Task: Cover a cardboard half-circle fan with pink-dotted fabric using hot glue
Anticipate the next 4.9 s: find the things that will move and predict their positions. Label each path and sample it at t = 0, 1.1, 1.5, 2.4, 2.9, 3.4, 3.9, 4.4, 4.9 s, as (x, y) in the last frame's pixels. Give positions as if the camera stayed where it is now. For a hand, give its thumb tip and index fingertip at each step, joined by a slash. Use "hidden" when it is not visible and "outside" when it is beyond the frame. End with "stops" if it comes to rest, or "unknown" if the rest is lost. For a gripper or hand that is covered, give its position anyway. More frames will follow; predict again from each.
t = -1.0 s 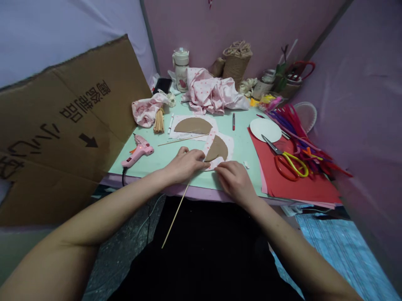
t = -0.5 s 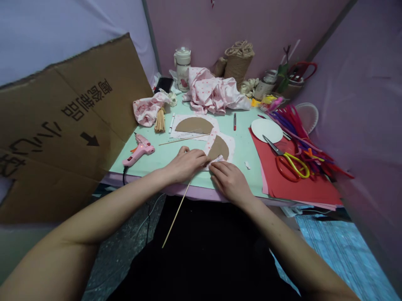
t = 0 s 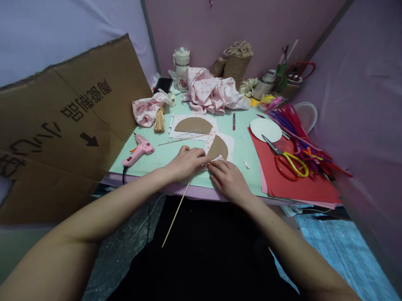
left hand: (205, 165)/(207, 165) (209, 164)/(207, 165) (209, 163)/(207, 165) (208, 162)/(208, 165) (209, 163)/(209, 166) (208, 165)/(210, 164) (203, 157)/(210, 158) (194, 163)/(199, 168) (195, 164)/(200, 168)
right hand: (211, 174)/(206, 167) (213, 174)/(208, 166) (214, 174)/(210, 166) (216, 154)/(220, 159) (219, 156)/(220, 156) (211, 176)/(205, 171) (210, 175)/(206, 171) (198, 169)/(200, 170) (200, 166)/(201, 169)

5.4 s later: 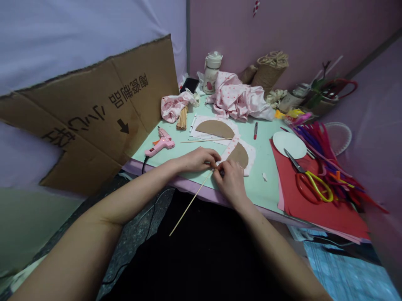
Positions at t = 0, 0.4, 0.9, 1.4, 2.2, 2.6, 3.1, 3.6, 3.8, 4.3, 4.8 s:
pink hot glue gun: (163, 142) (163, 142) (164, 141) (204, 145) (246, 193) (237, 196) (236, 196) (236, 194) (237, 194) stops
left hand: (211, 166)/(217, 172) (183, 150)/(186, 144) (162, 152)/(154, 145) (191, 156)/(187, 157) (217, 167)/(222, 168) (218, 169)/(222, 170) (216, 177)/(222, 170) stops
right hand: (217, 168)/(218, 172) (220, 175)/(219, 172) (223, 184)/(221, 184) (220, 186)/(220, 176) (245, 191)/(230, 192) (236, 199)/(219, 202) (233, 197)/(218, 202) (233, 195)/(218, 203) (233, 194)/(219, 204) (234, 194)/(220, 205) (236, 195)/(222, 206)

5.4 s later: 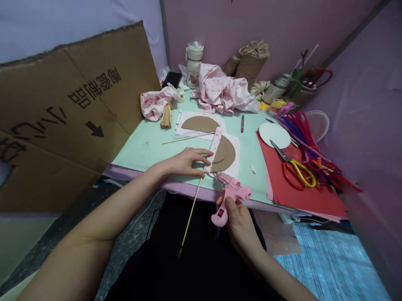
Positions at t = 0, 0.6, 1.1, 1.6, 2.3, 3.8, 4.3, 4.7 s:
pink hot glue gun: (231, 191) (234, 190) (236, 189) (237, 189) (218, 178) (149, 139) stops
left hand: (205, 176)/(211, 167) (204, 175)/(211, 167) (205, 176)/(211, 167) (204, 176)/(211, 167) (204, 197)/(202, 196) (206, 174)/(212, 169) (207, 172)/(210, 166) (211, 169)/(209, 169)
right hand: (226, 193)/(216, 203) (228, 193)/(221, 203) (229, 190)/(224, 204) (228, 189)/(222, 199) (212, 196)/(198, 175) (232, 177)/(229, 180) (230, 165)/(228, 167) (228, 164)/(228, 167)

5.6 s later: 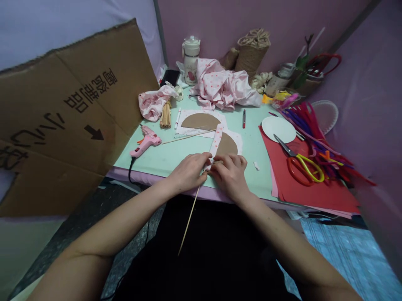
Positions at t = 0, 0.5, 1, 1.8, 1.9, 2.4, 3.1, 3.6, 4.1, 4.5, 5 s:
left hand: (204, 171)/(213, 160) (203, 170)/(212, 162) (209, 170)/(211, 160) (217, 166)/(212, 158) (218, 166)/(212, 159) (217, 163)/(212, 160) (211, 156)/(212, 158) (208, 153)/(212, 156) (209, 153)/(213, 156) (205, 166)/(206, 163) (214, 166)/(209, 167)
right hand: (210, 168)/(212, 169) (211, 167)/(212, 169) (213, 162)/(218, 162) (221, 162)/(226, 165) (221, 161)/(225, 164) (219, 157)/(222, 162) (217, 177)/(213, 169) (214, 181)/(208, 170) (212, 177)/(206, 168) (224, 179)/(217, 169) (220, 175)/(214, 169)

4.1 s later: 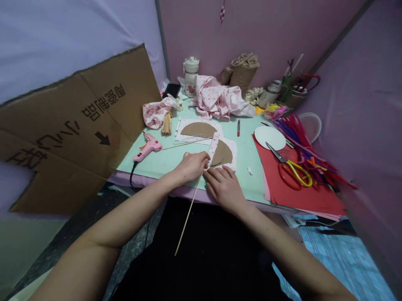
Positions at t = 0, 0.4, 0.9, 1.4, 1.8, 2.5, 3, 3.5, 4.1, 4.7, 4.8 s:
cardboard half-circle fan with pink-dotted fabric and stick: (221, 155) (221, 154) (221, 154) (221, 153) (222, 153) (230, 157) (230, 158) (227, 163) stops
left hand: (206, 159)/(210, 161) (203, 171)/(204, 168) (211, 171)/(206, 172) (211, 170)/(206, 172) (207, 166)/(205, 162) (204, 157)/(211, 148) (219, 192)/(215, 172) (212, 188)/(208, 168) (205, 178)/(206, 165) (210, 179)/(212, 168) (211, 178)/(214, 168)
right hand: (208, 182)/(203, 172) (220, 183)/(213, 173) (217, 180)/(210, 174) (219, 179)/(213, 173) (232, 165)/(228, 152) (233, 176)/(235, 162) (243, 155)/(239, 148) (239, 170)/(238, 162) (237, 172)/(237, 162) (238, 177)/(240, 166) (241, 175)/(242, 164)

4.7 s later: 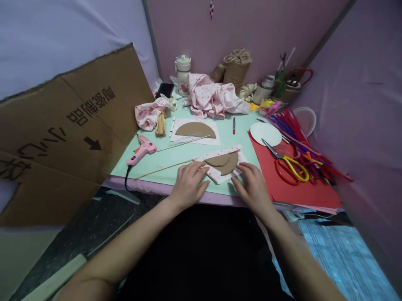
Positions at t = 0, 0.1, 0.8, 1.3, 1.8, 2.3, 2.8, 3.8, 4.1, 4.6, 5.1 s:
pink hot glue gun: (144, 147) (144, 147) (144, 149) (140, 160) (264, 194) (267, 195) (243, 184) (236, 180) (236, 181) (243, 186) (248, 187)
left hand: (206, 180)/(208, 169) (207, 179)/(210, 168) (142, 157)/(135, 152) (141, 181)/(137, 179) (230, 192)/(233, 188) (215, 170)/(217, 175) (202, 176)/(207, 180) (202, 178)/(207, 181) (202, 178)/(207, 180) (202, 178)/(206, 180) (205, 177)/(209, 179)
right hand: (235, 176)/(236, 165) (237, 174)/(238, 163) (239, 177)/(244, 161) (229, 196)/(226, 181) (256, 194)/(247, 188) (257, 197)/(247, 194) (233, 190)/(232, 199) (227, 185)/(231, 196) (228, 187)/(234, 199) (234, 192)/(240, 205) (240, 193)/(244, 205)

